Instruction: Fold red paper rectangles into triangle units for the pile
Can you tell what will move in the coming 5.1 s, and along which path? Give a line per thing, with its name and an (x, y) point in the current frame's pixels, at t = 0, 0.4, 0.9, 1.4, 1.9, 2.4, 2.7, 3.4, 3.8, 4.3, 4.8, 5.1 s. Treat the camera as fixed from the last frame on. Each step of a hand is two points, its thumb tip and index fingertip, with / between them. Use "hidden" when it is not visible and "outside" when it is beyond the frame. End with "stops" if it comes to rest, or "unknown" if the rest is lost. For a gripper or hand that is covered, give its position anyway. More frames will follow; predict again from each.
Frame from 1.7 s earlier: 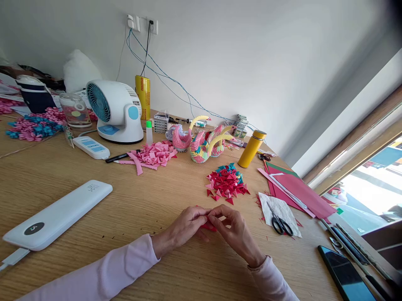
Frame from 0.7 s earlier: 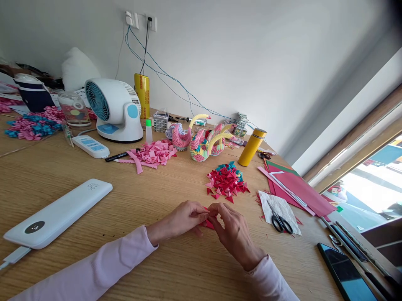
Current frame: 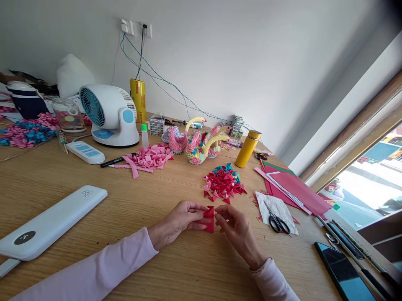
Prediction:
left hand: (210, 213)/(209, 210) (216, 210)/(215, 213) (216, 211)/(217, 210) (219, 210)/(217, 211) (217, 209)/(214, 208) (215, 204)/(215, 208) (215, 206)/(215, 208) (214, 203)/(216, 211) (215, 214)/(213, 214) (212, 214)/(211, 215) (211, 214)/(211, 217) (210, 217)/(209, 217)

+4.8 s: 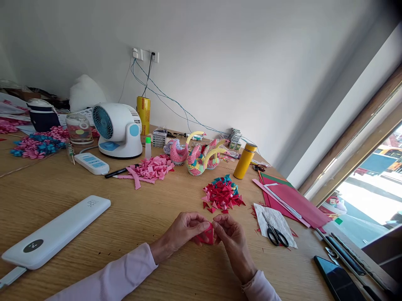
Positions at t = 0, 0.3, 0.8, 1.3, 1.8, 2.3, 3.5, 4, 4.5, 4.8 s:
small red folding paper: (210, 228) (208, 228) (209, 228) (209, 228) (207, 226) (209, 211) hidden hidden hidden hidden
left hand: (210, 224)/(210, 228) (209, 228)/(209, 228) (207, 226)/(207, 225) (207, 227)/(205, 226) (206, 226)/(205, 228) (205, 215)/(205, 218) (207, 226)/(211, 225) (205, 224)/(209, 223) unknown
right hand: (214, 223)/(215, 223) (211, 225)/(210, 224) (211, 228)/(209, 226) (212, 227)/(207, 224) (210, 228)/(207, 227) (209, 218)/(206, 221) (208, 229)/(203, 232) (205, 231)/(200, 231) (207, 226)/(202, 231) (209, 219)/(204, 223)

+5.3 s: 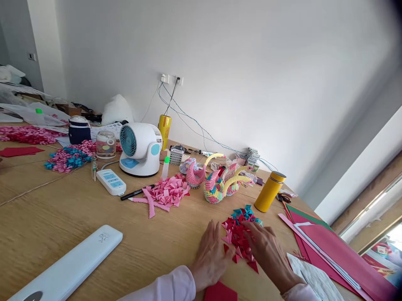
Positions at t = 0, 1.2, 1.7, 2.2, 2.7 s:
pile of red and blue paper triangles: (241, 233) (248, 223) (244, 224) (241, 220) (243, 225)
left hand: (228, 248)/(220, 222) (232, 242)/(225, 221) (229, 246)/(224, 223) (236, 246)/(226, 217) (215, 228)/(213, 233)
right hand: (246, 234)/(237, 230) (277, 280)/(277, 255) (250, 248)/(248, 238) (242, 239)/(243, 224) (281, 242)/(277, 230)

